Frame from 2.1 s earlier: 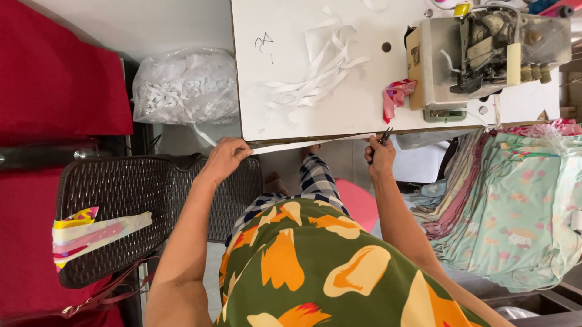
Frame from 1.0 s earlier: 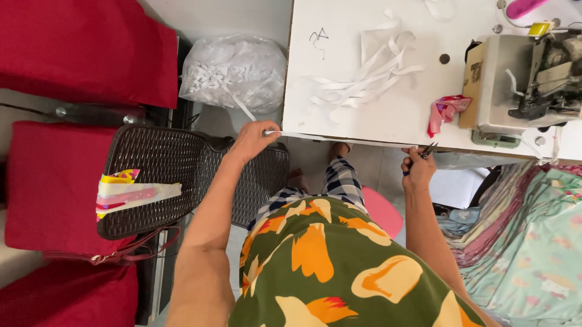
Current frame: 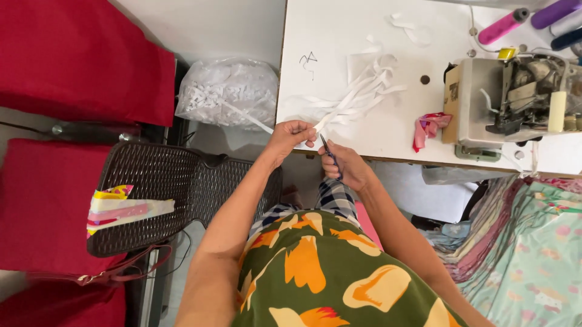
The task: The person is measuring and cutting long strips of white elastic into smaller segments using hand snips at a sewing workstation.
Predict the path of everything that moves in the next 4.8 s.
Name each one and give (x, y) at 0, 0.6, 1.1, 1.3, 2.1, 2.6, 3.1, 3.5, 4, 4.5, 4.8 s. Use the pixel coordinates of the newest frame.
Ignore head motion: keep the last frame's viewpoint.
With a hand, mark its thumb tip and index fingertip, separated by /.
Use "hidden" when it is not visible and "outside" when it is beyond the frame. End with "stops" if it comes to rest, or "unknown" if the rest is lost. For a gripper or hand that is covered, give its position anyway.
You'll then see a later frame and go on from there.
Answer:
dark hand snips: (329, 153) (330, 151) (337, 149) (353, 154) (411, 165) (413, 165) (461, 109) (334, 157) (331, 153) (335, 153) (342, 154)
long white elastic strip: (271, 131) (267, 133) (274, 141) (328, 159) (334, 154) (325, 154) (305, 123) (265, 131) (263, 135) (264, 137) (275, 148)
left hand: (316, 132)/(315, 130) (319, 137)/(317, 134) (323, 150)/(323, 142) (322, 160)/(322, 157) (278, 155)/(276, 154) (273, 152)/(272, 150) (299, 129)/(298, 134) (314, 130)/(313, 128) (318, 137)/(316, 134) (320, 148)/(318, 137) (327, 169)/(325, 154)
right hand: (328, 141)/(320, 150) (324, 135)/(320, 147) (320, 152)/(324, 149) (337, 158)/(342, 156) (399, 161)/(405, 163) (399, 163)/(405, 165) (441, 106)/(446, 106) (331, 140)/(325, 143) (324, 137)/(319, 145) (327, 137)/(323, 145) (331, 160)/(334, 162)

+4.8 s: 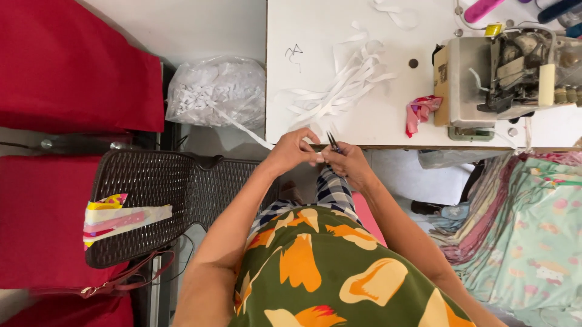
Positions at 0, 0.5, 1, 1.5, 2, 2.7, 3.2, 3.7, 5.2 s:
dark hand snips: (334, 144) (397, 152) (408, 152) (409, 149) (410, 147) (440, 95) (316, 149) (316, 147) (402, 159)
long white elastic strip: (266, 144) (322, 148) (327, 155) (324, 146) (322, 147) (288, 123) (247, 134) (245, 133) (326, 155)
left hand: (320, 161)/(317, 146) (265, 154)/(261, 153) (281, 167)/(278, 165) (268, 150)/(265, 148) (263, 148)/(262, 146) (283, 129)/(284, 128) (299, 131)/(300, 128) (299, 132)/(297, 128) (274, 162)/(274, 161)
right hand: (324, 151)/(326, 153) (383, 151)/(385, 152) (393, 150)/(396, 150) (394, 148)/(398, 148) (395, 150)/(397, 150) (419, 87)/(430, 88) (311, 139)/(305, 143) (307, 134)/(302, 141) (388, 155)/(394, 155)

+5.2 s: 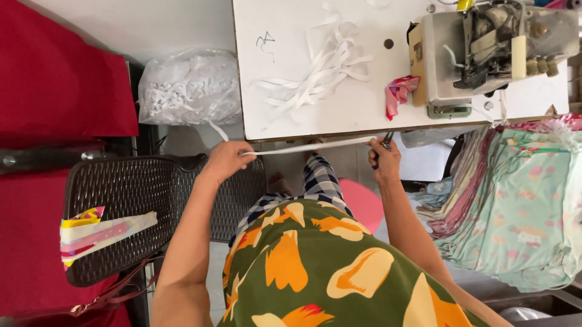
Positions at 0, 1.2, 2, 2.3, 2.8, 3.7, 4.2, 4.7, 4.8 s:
dark hand snips: (386, 144) (389, 138) (337, 127) (293, 145) (290, 143) (318, 141) (393, 137) (387, 139) (388, 139)
long white elastic strip: (309, 147) (304, 140) (271, 116) (225, 129) (224, 130) (241, 139) (312, 144) (309, 140) (309, 139)
left hand: (256, 159)/(256, 159) (243, 147)/(243, 144) (267, 122)/(268, 118) (273, 125)/(273, 123) (274, 127)/(273, 125) (300, 147)/(301, 140) (258, 156)/(255, 155) (257, 151)/(254, 150) (256, 150)/(253, 149)
right hand: (372, 141)/(377, 140) (378, 134)/(382, 136) (333, 105)/(329, 109) (288, 131)/(282, 142) (281, 127)/(277, 142) (303, 152)/(309, 147) (381, 135)/(387, 136) stops

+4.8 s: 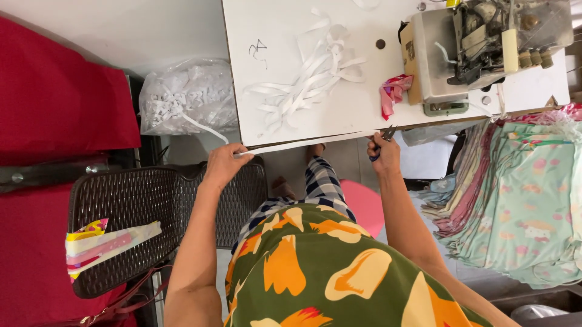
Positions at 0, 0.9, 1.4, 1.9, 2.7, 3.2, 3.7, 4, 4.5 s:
dark hand snips: (385, 138) (386, 136) (384, 138) (385, 136) (290, 150) (282, 144) (280, 143) (286, 139) (342, 141)
long white elastic strip: (305, 143) (302, 143) (303, 142) (304, 140) (268, 121) (264, 125) (263, 132) (265, 148) (295, 153)
left hand: (252, 156)/(249, 155) (240, 154)/(240, 150) (240, 151)/(240, 147) (241, 149)/(240, 147) (265, 129)/(265, 125) (264, 131)/(262, 125) (265, 134)/(261, 128) (272, 141)/(268, 135) (278, 169)/(275, 165)
right hand: (375, 134)/(379, 134) (375, 134)/(379, 135) (374, 135)/(379, 135) (376, 133)/(380, 133) (284, 138)/(279, 142) (278, 136)/(272, 143) (273, 136)/(272, 144) (272, 150)/(276, 142) (328, 145)/(332, 141)

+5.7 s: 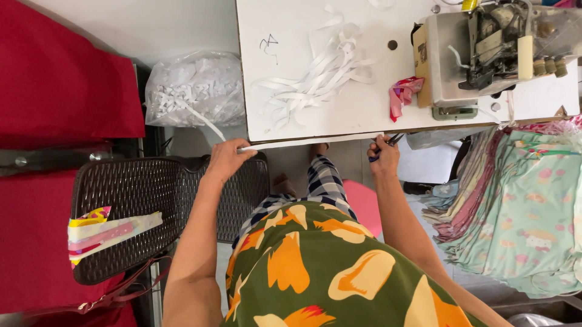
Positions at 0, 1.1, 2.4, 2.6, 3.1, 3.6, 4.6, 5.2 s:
dark hand snips: (389, 143) (395, 138) (308, 144) (309, 145) (321, 137) (399, 147) (394, 137) (401, 133)
long white elastic strip: (309, 141) (309, 138) (233, 135) (234, 137) (295, 152) (319, 152) (310, 141) (311, 138)
left hand: (253, 154)/(250, 152) (244, 145)/(244, 147) (294, 129)/(290, 123) (294, 132)/(289, 124) (303, 138)/(302, 138) (270, 170)/(267, 168) (247, 149)/(246, 148) (245, 145)/(246, 146)
right hand: (380, 137)/(385, 138) (384, 133)/(389, 135) (301, 131)/(297, 142) (302, 131)/(299, 143) (308, 144)/(310, 143) (387, 143)/(389, 143) (380, 136)/(384, 136) (387, 129)/(391, 130)

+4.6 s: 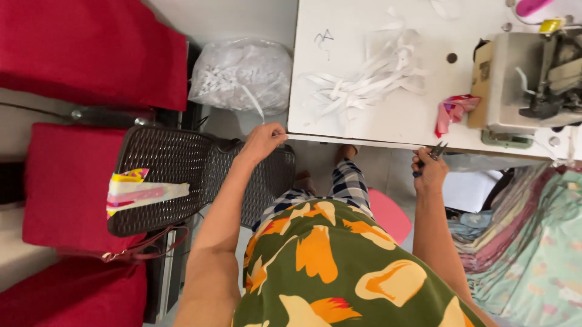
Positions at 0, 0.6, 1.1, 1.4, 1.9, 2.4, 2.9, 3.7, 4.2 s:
dark hand snips: (435, 153) (445, 149) (365, 148) (339, 140) (339, 137) (357, 144) (497, 152) (434, 152) (436, 150)
long white elastic strip: (347, 141) (351, 138) (329, 112) (278, 113) (277, 114) (289, 131) (359, 148) (348, 142) (347, 141)
left hand: (285, 138)/(285, 137) (285, 134)/(286, 134) (326, 119)/(326, 114) (325, 123)/(324, 118) (329, 126)/(325, 118) (340, 141)/(340, 140) (305, 157)/(305, 154) (283, 136)/(283, 134) (280, 134)/(280, 133)
right hand: (420, 149)/(425, 150) (430, 143)/(435, 145) (359, 127)/(356, 123) (339, 131)/(328, 139) (336, 126)/(330, 138) (338, 148)/(343, 144) (484, 145)/(489, 148) (422, 147)/(426, 149) (422, 149)/(426, 150)

